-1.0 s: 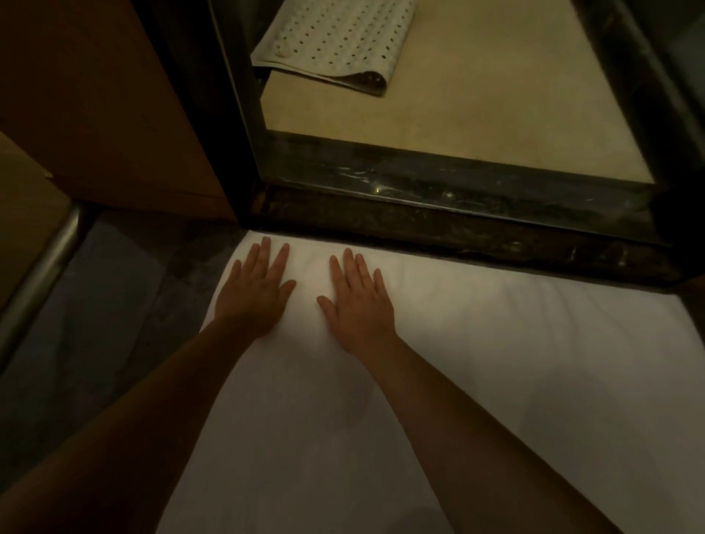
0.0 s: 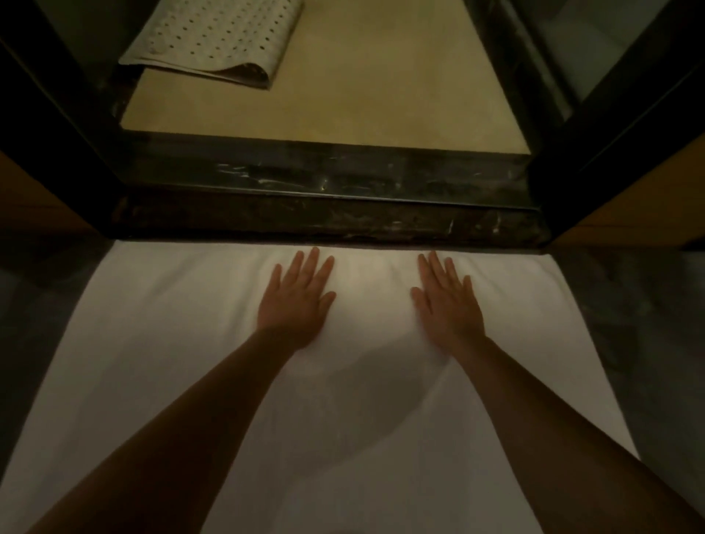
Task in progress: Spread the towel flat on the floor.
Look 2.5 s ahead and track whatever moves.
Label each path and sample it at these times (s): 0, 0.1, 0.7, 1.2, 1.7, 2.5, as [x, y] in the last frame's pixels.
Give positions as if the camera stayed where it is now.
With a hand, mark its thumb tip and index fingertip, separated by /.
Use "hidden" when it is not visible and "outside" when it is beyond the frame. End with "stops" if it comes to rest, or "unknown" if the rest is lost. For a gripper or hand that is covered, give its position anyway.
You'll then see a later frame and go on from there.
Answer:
white towel: [328, 380] [329, 380] [335, 378] [345, 385] [356, 387] [342, 384]
left hand: [332, 289]/[329, 254] [334, 290]/[330, 254] [334, 288]/[331, 253] [359, 289]/[353, 256] [259, 291]/[249, 255] [183, 265]/[167, 236]
right hand: [416, 285]/[424, 254] [429, 285]/[440, 253] [491, 279]/[508, 254] [511, 285]/[529, 262] [377, 296]/[392, 260] [373, 294]/[386, 258]

